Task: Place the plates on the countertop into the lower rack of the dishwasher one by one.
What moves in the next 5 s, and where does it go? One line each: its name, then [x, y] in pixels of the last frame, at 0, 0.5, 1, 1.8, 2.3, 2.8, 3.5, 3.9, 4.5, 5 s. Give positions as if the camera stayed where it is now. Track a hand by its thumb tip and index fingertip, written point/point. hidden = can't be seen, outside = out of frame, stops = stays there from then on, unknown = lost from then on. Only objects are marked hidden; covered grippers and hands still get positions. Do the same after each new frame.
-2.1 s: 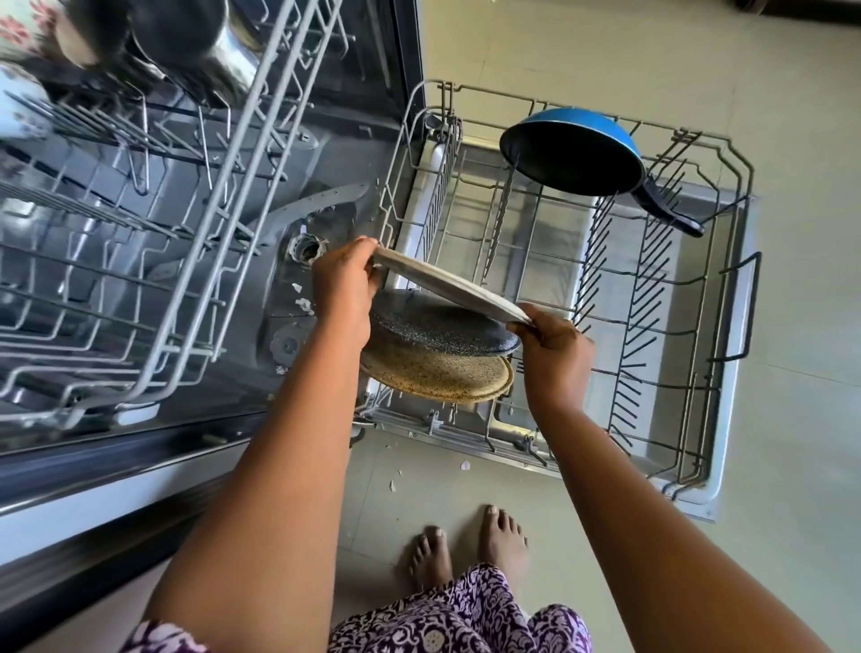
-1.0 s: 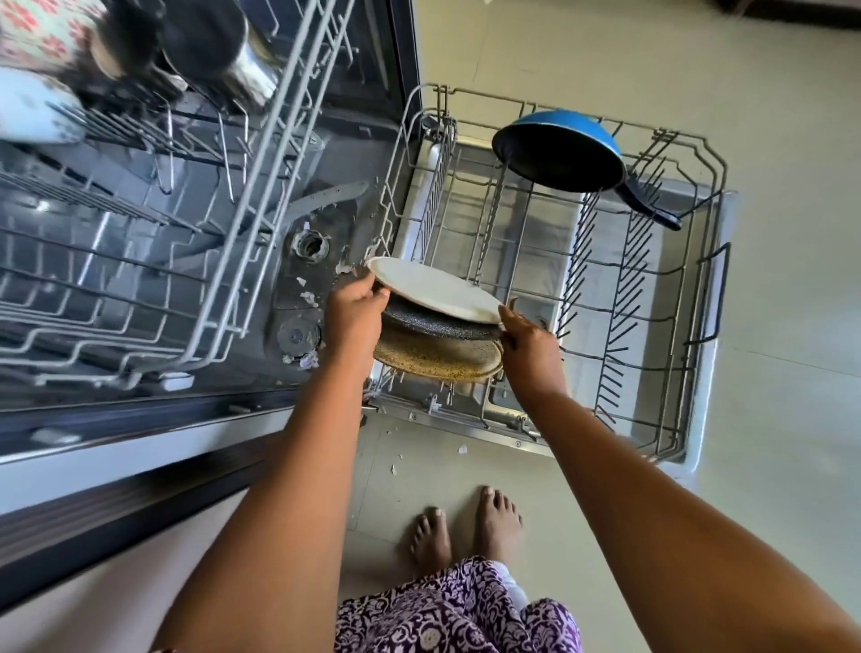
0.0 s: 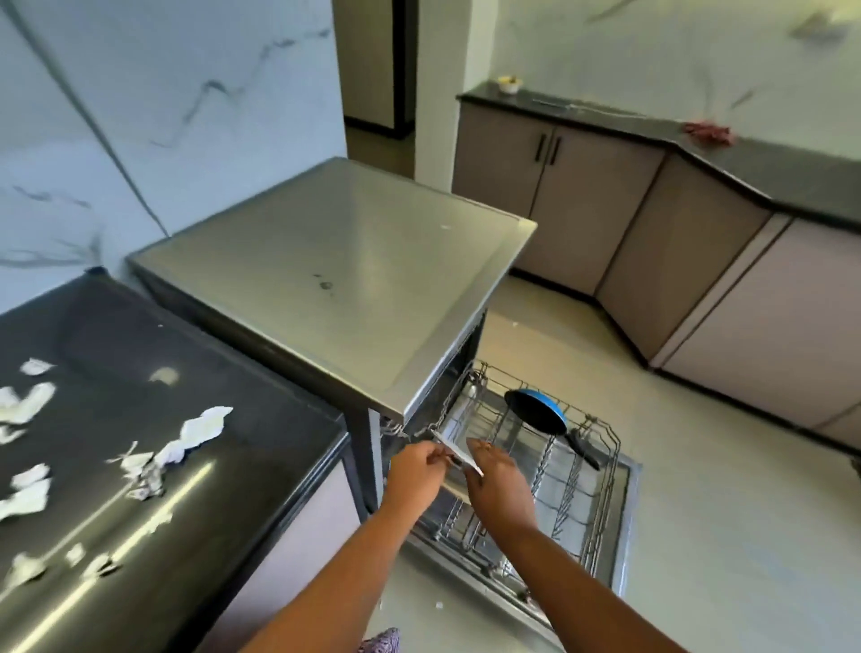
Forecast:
tan speckled plate: hidden hidden hidden hidden hidden hidden hidden hidden outside [171, 501]
left hand: [440, 455]/[450, 451] [280, 521]/[291, 508] outside unknown
right hand: [469, 459]/[468, 432] [373, 467]/[362, 440] outside unknown

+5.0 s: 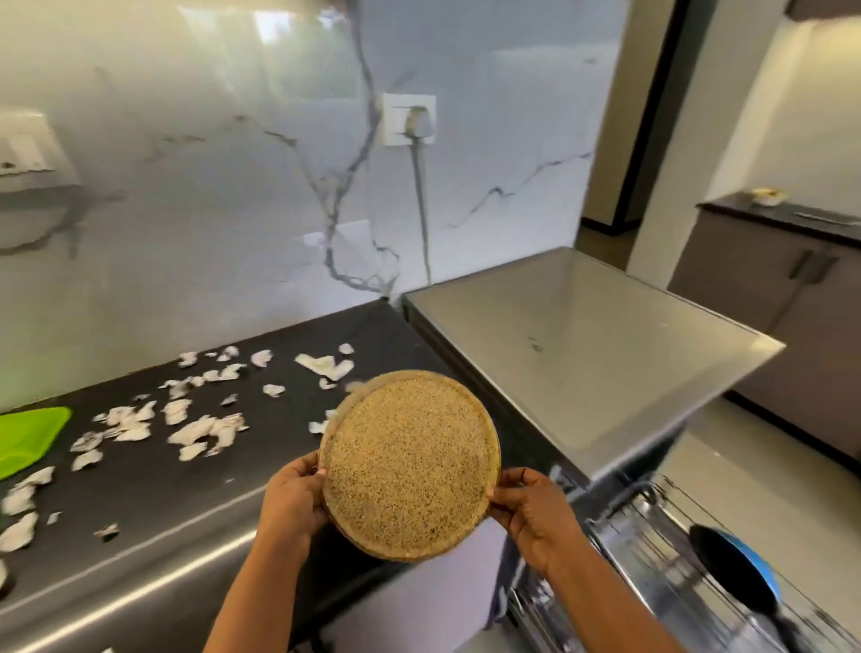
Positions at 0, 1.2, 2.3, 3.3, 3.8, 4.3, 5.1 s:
tan speckled plate: [409, 463] [770, 495] [636, 563] [626, 564] [626, 564] [626, 564] hidden
left hand: [322, 477]/[336, 461] [721, 424]/[718, 434] [602, 520]/[604, 521] [609, 530]/[618, 529] [621, 518]/[630, 512] [474, 537]/[481, 525] outside
right hand: [487, 498]/[491, 482] [818, 581]/[844, 570] [679, 610]/[684, 597] [669, 598]/[673, 587] [662, 553]/[663, 528] [547, 523]/[540, 503] outside

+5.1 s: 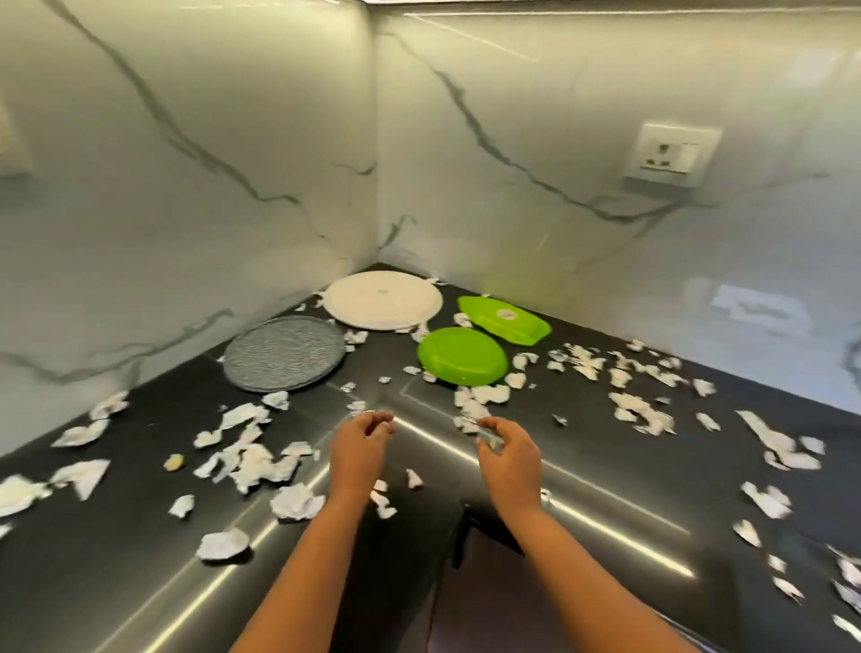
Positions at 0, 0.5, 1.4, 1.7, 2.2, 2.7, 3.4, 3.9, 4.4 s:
dark grey speckled plate: [284, 353] [284, 353] [293, 343] [297, 342] [296, 333] [360, 336] [632, 394] outside outside
left hand: [383, 427]/[393, 423] [264, 437]/[262, 428] [253, 370]/[224, 374] [256, 381]/[246, 379] [263, 387]/[257, 371] [311, 386]/[304, 362] [558, 425]/[571, 406] outside outside
right hand: [477, 440]/[474, 421] [371, 439]/[368, 425] [336, 356]/[345, 367] [333, 360]/[350, 366] [348, 365]/[358, 361] [403, 384]/[413, 379] [677, 488]/[692, 490] outside unknown

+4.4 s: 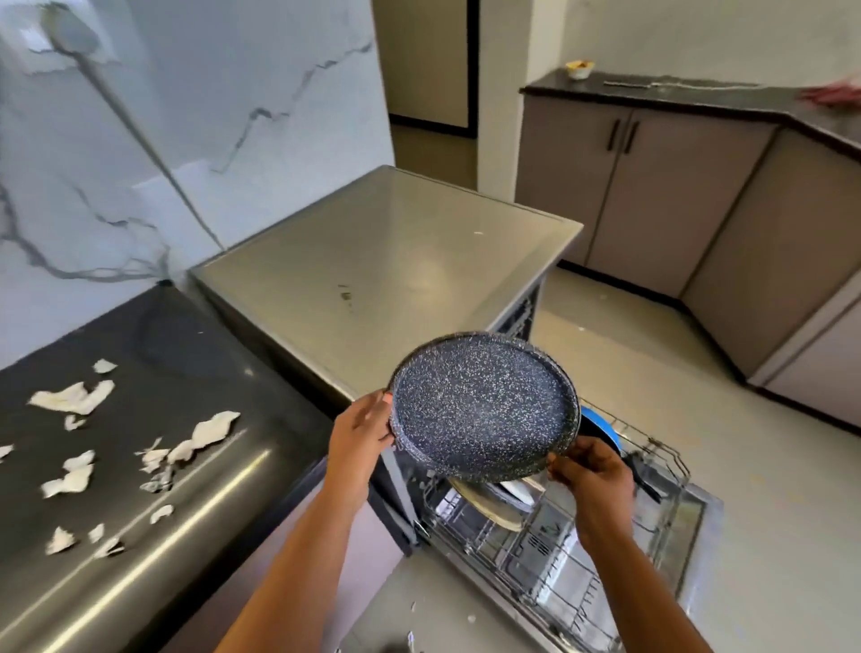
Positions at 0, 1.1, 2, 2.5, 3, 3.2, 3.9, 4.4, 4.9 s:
dark grey speckled plate: [483, 405] [471, 513] [470, 515] [471, 524] [471, 524] [471, 524] hidden hidden hidden
left hand: [397, 397]/[404, 397] [421, 473]/[428, 473] [444, 507]/[446, 500] [442, 523]/[445, 517] [455, 512]/[462, 505] [447, 487]/[454, 478] [46, 560]/[61, 543] outside outside
right hand: [556, 466]/[566, 452] [515, 564]/[513, 546] [500, 554]/[500, 552] [490, 564]/[495, 559] [502, 533]/[502, 512] [490, 504]/[489, 480] [176, 481]/[157, 461] outside outside

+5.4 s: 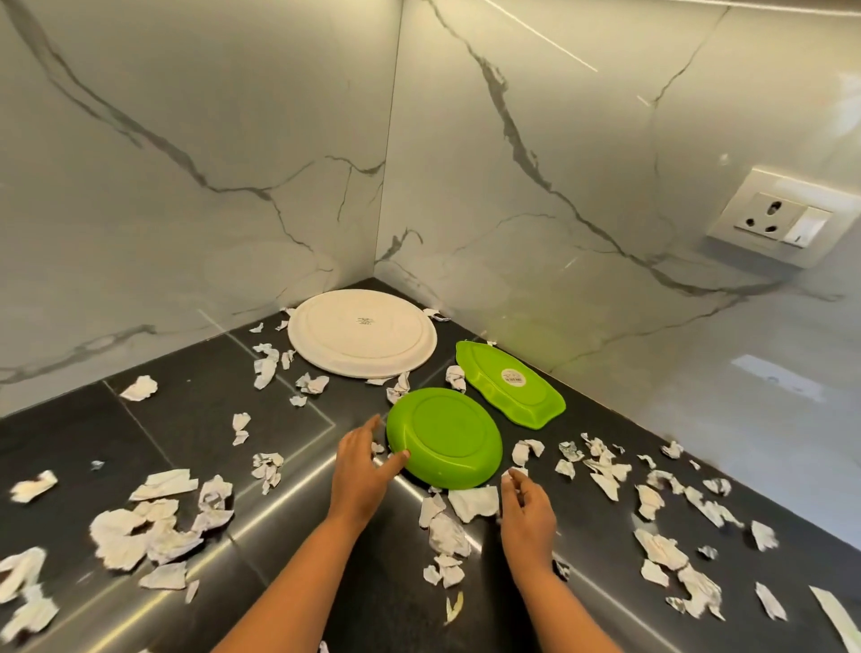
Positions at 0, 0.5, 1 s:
left hand: [411, 450]/[383, 419] [395, 406]/[371, 384] [398, 407]/[408, 414]
right hand: [505, 478]/[504, 473] [497, 452]/[500, 464] [508, 463]/[498, 454]

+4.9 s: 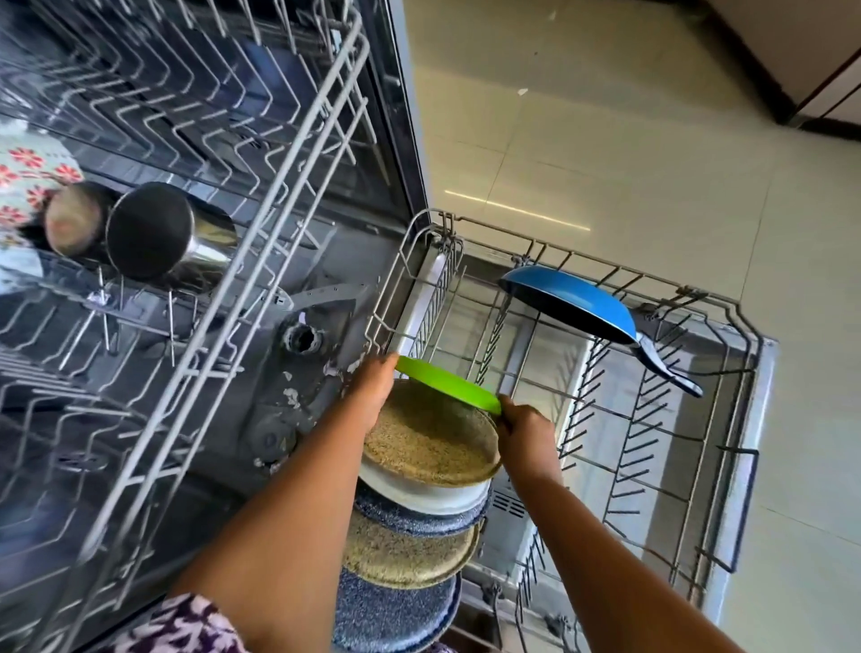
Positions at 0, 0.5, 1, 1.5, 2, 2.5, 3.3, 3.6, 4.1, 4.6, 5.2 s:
round green plastic plate: [448, 384] [442, 381] [434, 404] [434, 404] [434, 404] [434, 404] hidden hidden hidden hidden hidden
left hand: [391, 349]/[393, 359] [379, 353]/[390, 361] [404, 424]/[406, 404] outside unknown
right hand: [498, 410]/[495, 398] [495, 419]/[509, 388] [464, 492]/[494, 443] outside unknown

